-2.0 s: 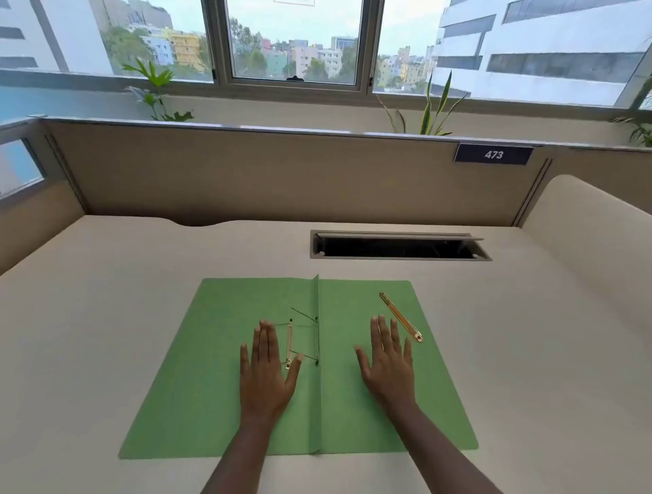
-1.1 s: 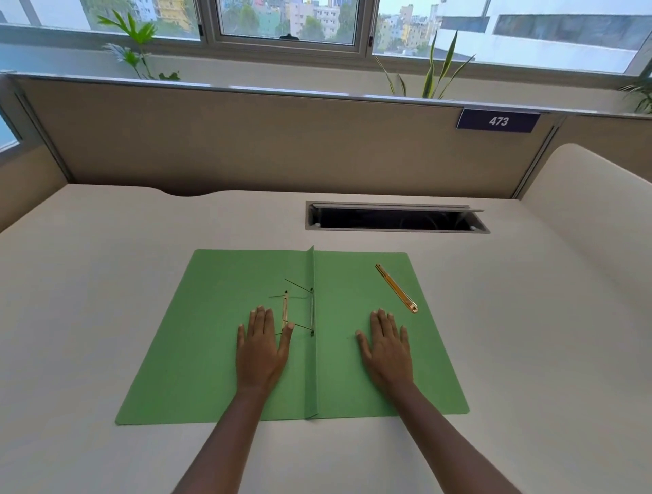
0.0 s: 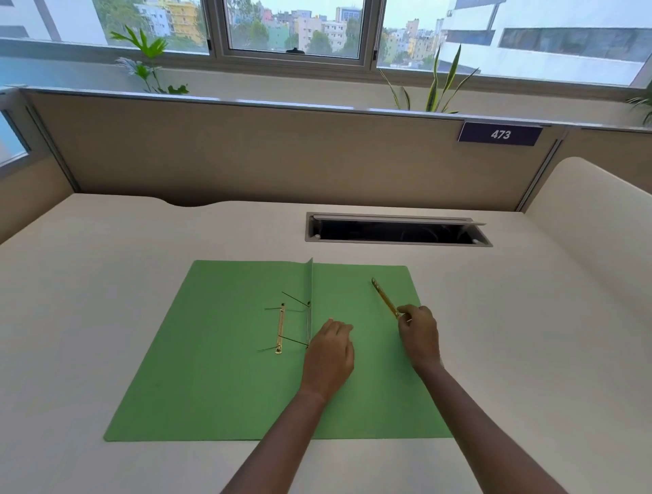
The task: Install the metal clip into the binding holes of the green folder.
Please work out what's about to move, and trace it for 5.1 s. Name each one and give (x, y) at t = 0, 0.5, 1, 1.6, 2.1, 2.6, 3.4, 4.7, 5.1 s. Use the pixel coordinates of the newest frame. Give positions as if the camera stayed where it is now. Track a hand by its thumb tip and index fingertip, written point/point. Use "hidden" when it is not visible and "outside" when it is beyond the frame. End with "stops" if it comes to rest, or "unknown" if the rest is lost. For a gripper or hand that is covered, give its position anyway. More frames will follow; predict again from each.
gold metal clip bar: (388, 300) (335, 333) (330, 337) (335, 326) (325, 328) (309, 315) (307, 318) stops
left hand: (347, 334)/(352, 317) (341, 331)/(329, 321) (329, 331)/(333, 325) (271, 292)/(281, 288) (286, 294)/(295, 294) (297, 288)/(313, 294) (297, 292)/(307, 297) (302, 338)/(306, 337) (306, 334)/(309, 337)
right hand: (408, 314)/(403, 306) (340, 369)/(337, 361) (341, 339)/(342, 327) (333, 327)/(329, 330) (328, 323)/(320, 329) (307, 311)/(303, 315) (306, 311)/(304, 315) (312, 318)/(314, 322) (307, 319)/(309, 324)

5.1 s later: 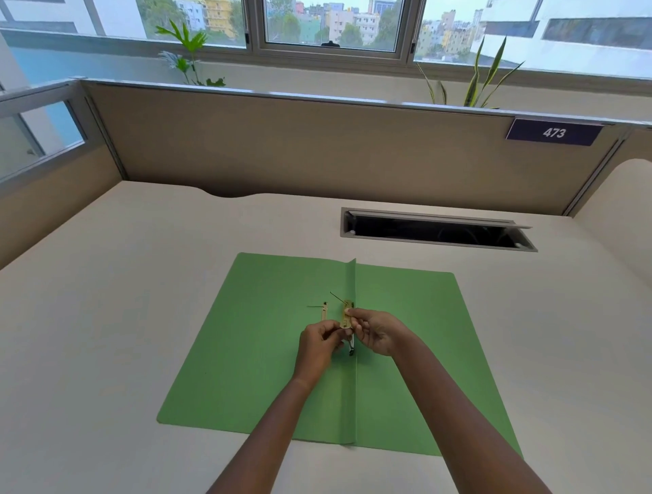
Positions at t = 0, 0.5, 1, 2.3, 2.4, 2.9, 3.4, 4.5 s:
gold metal clip bar: (347, 317) (348, 325) (352, 331) stops
left hand: (344, 330)/(347, 333) (332, 335)/(336, 317) (350, 342)/(354, 319) (343, 331)/(350, 325) (344, 333)/(351, 324) (348, 334)/(355, 325) (353, 337)/(355, 323) (353, 339)/(355, 322)
right hand: (346, 315)/(349, 320) (348, 323)/(349, 328) (360, 329)/(365, 332) (358, 302)/(361, 300) (359, 300)/(360, 298) (365, 314)/(362, 307) (355, 345)/(358, 346) (363, 377)/(357, 366)

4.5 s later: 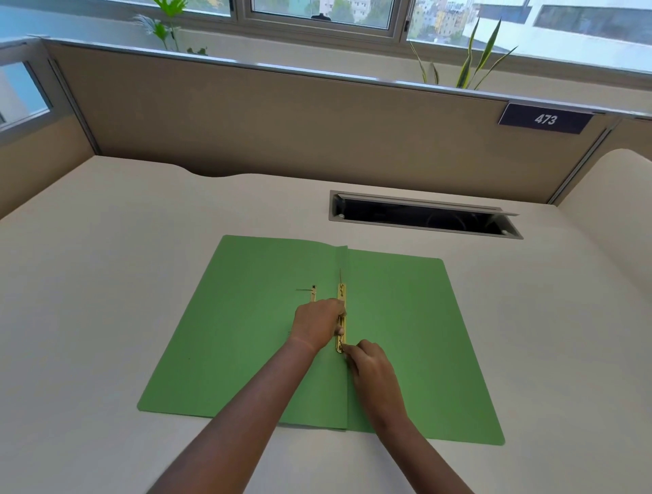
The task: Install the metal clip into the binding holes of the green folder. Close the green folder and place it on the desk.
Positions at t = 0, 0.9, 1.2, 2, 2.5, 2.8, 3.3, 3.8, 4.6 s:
green folder: (332, 329) (332, 329) (332, 329) (334, 331) (333, 328) (358, 335) (425, 328) (415, 339) (378, 268)
left hand: (340, 324)/(342, 307) (321, 314)/(331, 302) (256, 303)/(247, 291) (209, 303)/(184, 309) (205, 229)/(214, 240) (316, 203)/(326, 219) (361, 309)/(364, 324) (348, 333)/(346, 333) (308, 260)/(324, 256)
right hand: (350, 361)/(344, 350) (382, 360)/(385, 342) (431, 350)/(441, 337) (428, 346)/(446, 329) (430, 346)/(448, 330) (426, 321)/(432, 314) (513, 272)/(489, 277) (468, 359)/(478, 338) (445, 335)/(437, 325)

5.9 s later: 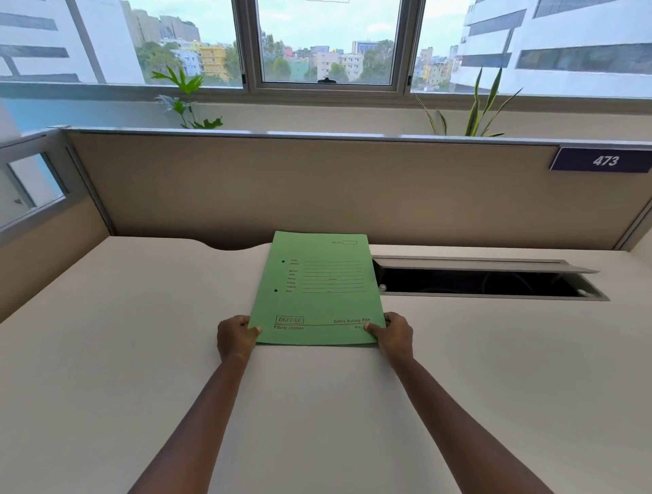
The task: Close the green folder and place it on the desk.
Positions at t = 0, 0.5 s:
right hand: (366, 326)/(375, 324) (381, 331)/(395, 317)

